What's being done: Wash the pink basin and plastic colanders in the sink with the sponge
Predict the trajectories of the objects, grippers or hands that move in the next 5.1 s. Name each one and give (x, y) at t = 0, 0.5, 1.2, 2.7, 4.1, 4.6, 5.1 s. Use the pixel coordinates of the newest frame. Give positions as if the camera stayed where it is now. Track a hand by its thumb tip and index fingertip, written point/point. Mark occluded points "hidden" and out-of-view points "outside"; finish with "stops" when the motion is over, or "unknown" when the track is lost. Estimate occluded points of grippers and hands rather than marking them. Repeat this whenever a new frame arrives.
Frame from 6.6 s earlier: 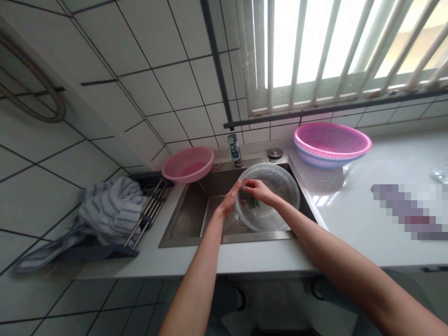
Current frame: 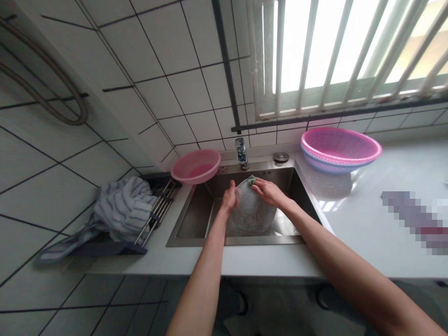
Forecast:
translucent white plastic colander: (253, 205) (250, 202) (245, 191) (247, 201) (244, 203) (244, 201) (246, 211)
green scouring sponge cloth: (253, 181) (248, 178) hidden (266, 184) hidden (238, 189) (239, 189)
left hand: (234, 179)/(242, 194) (233, 179)/(231, 197) (219, 180)/(225, 194) (229, 181)/(230, 196) (230, 183)/(232, 197) (228, 180)/(230, 196) (238, 188)/(243, 189)

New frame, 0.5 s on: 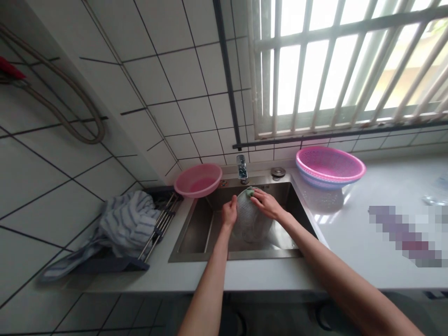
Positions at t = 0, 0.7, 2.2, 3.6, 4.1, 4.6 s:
translucent white plastic colander: (252, 217) (247, 205) (249, 214) (246, 217) (246, 215) (248, 225)
green scouring sponge cloth: (250, 193) hidden (266, 198) hidden (241, 204) (241, 203)
left hand: (236, 194)/(234, 211) (223, 195)/(228, 208) (232, 195)/(232, 210) (233, 197)/(234, 210) (232, 195)/(233, 210) (240, 202)/(245, 203)

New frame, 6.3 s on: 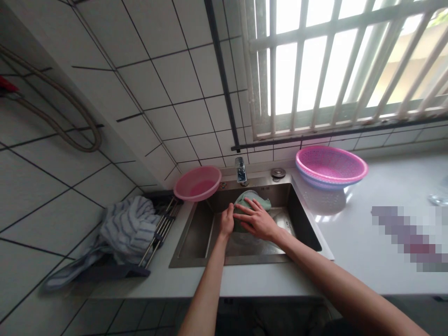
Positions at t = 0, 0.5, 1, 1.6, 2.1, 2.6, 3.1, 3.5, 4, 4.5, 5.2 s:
green scouring sponge cloth: (251, 203) (244, 209) (242, 210) (264, 199) (243, 208) (241, 205) (247, 200) (249, 202) (242, 216) (242, 214) (236, 207)
left hand: (235, 201)/(239, 209) (233, 203)/(236, 214) (232, 203)/(233, 216) (225, 202)/(230, 209) (225, 201)/(232, 210) (227, 201)/(234, 207) (225, 202)/(229, 209) (223, 202)/(227, 210) (228, 203)/(234, 208) (223, 203)/(230, 207) (228, 201)/(234, 208)
right hand: (243, 222)/(234, 214) (245, 217)/(237, 209) (246, 213)/(240, 204) (267, 192)/(262, 189) (240, 217)/(232, 214) (245, 205)/(239, 197) (249, 208)/(250, 195) (252, 207)/(248, 197) (244, 235)/(230, 229) (238, 244)/(230, 237) (239, 201)/(235, 199)

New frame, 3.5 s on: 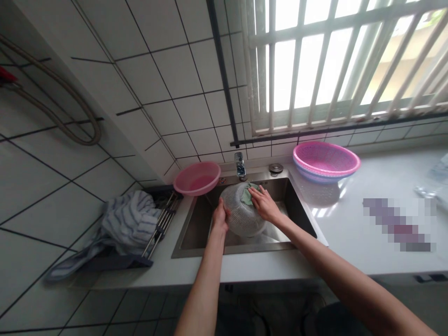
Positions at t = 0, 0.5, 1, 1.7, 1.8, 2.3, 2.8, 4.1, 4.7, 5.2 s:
translucent white plastic colander: (244, 209) (248, 211) (246, 209) (248, 214) (249, 214) (242, 209) (251, 215) (244, 210) (243, 207) (244, 211)
green scouring sponge cloth: (248, 196) (241, 209) (241, 208) (235, 201) (258, 192) hidden hidden (243, 215) (257, 192) (257, 193)
right hand: (251, 201)/(246, 191) (243, 227)/(229, 221) (237, 236)/(229, 229) (237, 196)/(234, 194) (251, 187)/(250, 194) unknown

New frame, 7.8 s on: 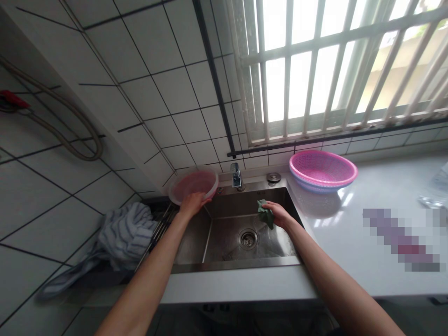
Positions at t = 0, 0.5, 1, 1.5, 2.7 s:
green scouring sponge cloth: (265, 214) (254, 232) (231, 224) (232, 225) (229, 174)
pink plastic colander: (323, 168) (323, 168) (321, 166) (302, 148) (246, 213)
left hand: (211, 200)/(206, 196) (259, 228)/(257, 206) (233, 226)/(237, 222) (231, 225)/(237, 222) (234, 174)/(230, 169)
right hand: (261, 206)/(261, 205) (249, 218)/(251, 218) (307, 178)/(309, 174) (325, 164)/(324, 165) (256, 197)/(256, 203)

